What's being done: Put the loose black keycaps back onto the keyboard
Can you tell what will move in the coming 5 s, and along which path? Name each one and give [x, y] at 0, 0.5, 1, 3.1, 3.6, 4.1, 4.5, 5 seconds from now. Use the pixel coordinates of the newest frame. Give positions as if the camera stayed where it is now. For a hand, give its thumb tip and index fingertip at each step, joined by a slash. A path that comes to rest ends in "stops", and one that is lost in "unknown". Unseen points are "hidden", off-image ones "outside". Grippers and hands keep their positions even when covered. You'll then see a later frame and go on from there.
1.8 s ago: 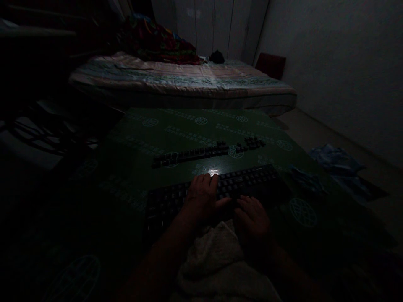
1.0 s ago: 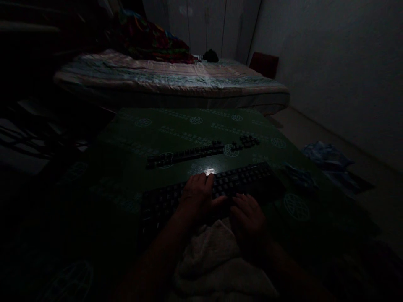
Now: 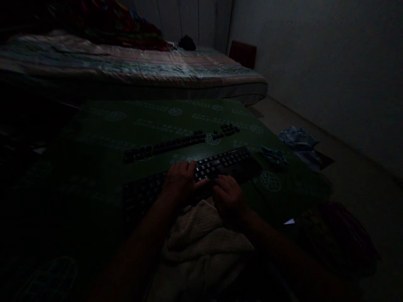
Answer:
small black keycap: [201, 132] [201, 132] [201, 132] hidden hidden [194, 131] [207, 158] [206, 168]
left hand: [207, 179]/[195, 168] [207, 179]/[196, 170] [207, 180]/[195, 169] [207, 188]/[193, 169] [208, 190]/[193, 170] [207, 188]/[194, 170] [207, 185]/[195, 171] [207, 184]/[195, 170]

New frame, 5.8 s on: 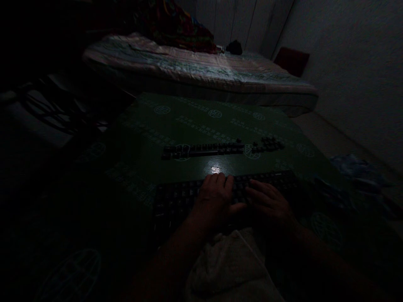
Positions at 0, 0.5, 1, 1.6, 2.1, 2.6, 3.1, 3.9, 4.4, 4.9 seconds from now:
right hand: [253, 208]/[246, 202] [251, 212]/[246, 207] [268, 216]/[263, 207] [261, 236]/[250, 226] [264, 236]/[253, 226] [252, 147]/[247, 149] [245, 143]/[238, 144] [240, 140]/[237, 140] stops

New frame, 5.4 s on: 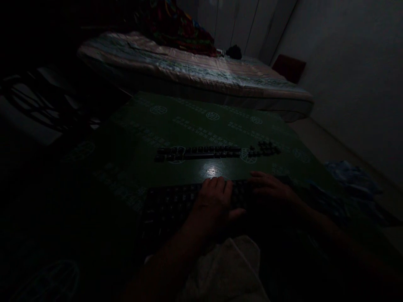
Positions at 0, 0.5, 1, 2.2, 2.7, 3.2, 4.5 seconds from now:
small black keycap: [248, 180] [247, 189] [246, 190] hidden hidden hidden hidden
left hand: [243, 210]/[231, 189] [243, 210]/[231, 189] [244, 211]/[230, 191] [243, 211]/[231, 190] [243, 210]/[230, 189] [242, 208]/[230, 187] [250, 205]/[236, 187]
right hand: [256, 200]/[252, 195] [253, 207]/[249, 202] [253, 209]/[248, 206] [255, 216]/[248, 210] [261, 252]/[250, 242] [254, 264]/[241, 250] [249, 256]/[239, 246]

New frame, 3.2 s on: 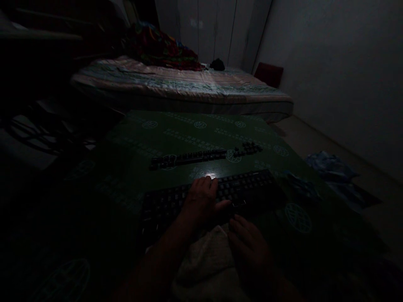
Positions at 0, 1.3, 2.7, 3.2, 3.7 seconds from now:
left hand: [228, 202]/[217, 185] [235, 198]/[223, 185] [236, 197]/[227, 182] [234, 198]/[227, 180] [231, 198]/[225, 180]
right hand: [238, 245]/[227, 235] [235, 240]/[226, 233] [233, 239]/[224, 231] [229, 229]/[221, 220] [279, 186]/[275, 180]

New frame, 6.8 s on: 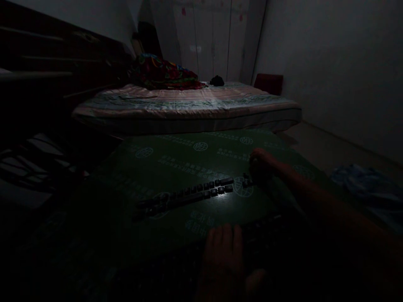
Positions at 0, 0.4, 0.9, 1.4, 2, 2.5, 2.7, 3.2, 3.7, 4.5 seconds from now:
small black keycap: [253, 163] [282, 189] [291, 221] [291, 222] [289, 223] hidden hidden hidden hidden hidden
left hand: [254, 271]/[239, 229] [256, 263]/[242, 228] [259, 262]/[243, 230] [258, 262]/[243, 232] [259, 262]/[244, 230] [258, 261]/[244, 230] [259, 261]/[243, 232] [258, 261]/[243, 231] [258, 260]/[242, 230] [244, 265]/[232, 236]
right hand: [252, 163]/[251, 165] [289, 203]/[283, 201] [305, 246]/[297, 239] [304, 250]/[295, 242] [305, 252]/[294, 245] [303, 264]/[292, 245] [302, 265]/[291, 242] [325, 260]/[311, 241] [320, 243]/[314, 225] [313, 248]/[303, 236]

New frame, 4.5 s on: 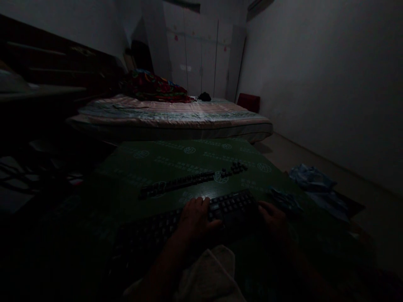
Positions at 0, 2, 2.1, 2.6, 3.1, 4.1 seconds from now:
left hand: [217, 220]/[210, 206] [209, 226]/[204, 206] [208, 226]/[204, 206] [206, 231]/[203, 205] stops
right hand: [258, 206]/[255, 204] [220, 263]/[206, 248] [233, 235]/[222, 224] [242, 162]/[239, 164] [237, 163]/[239, 164] [235, 163]/[236, 163]

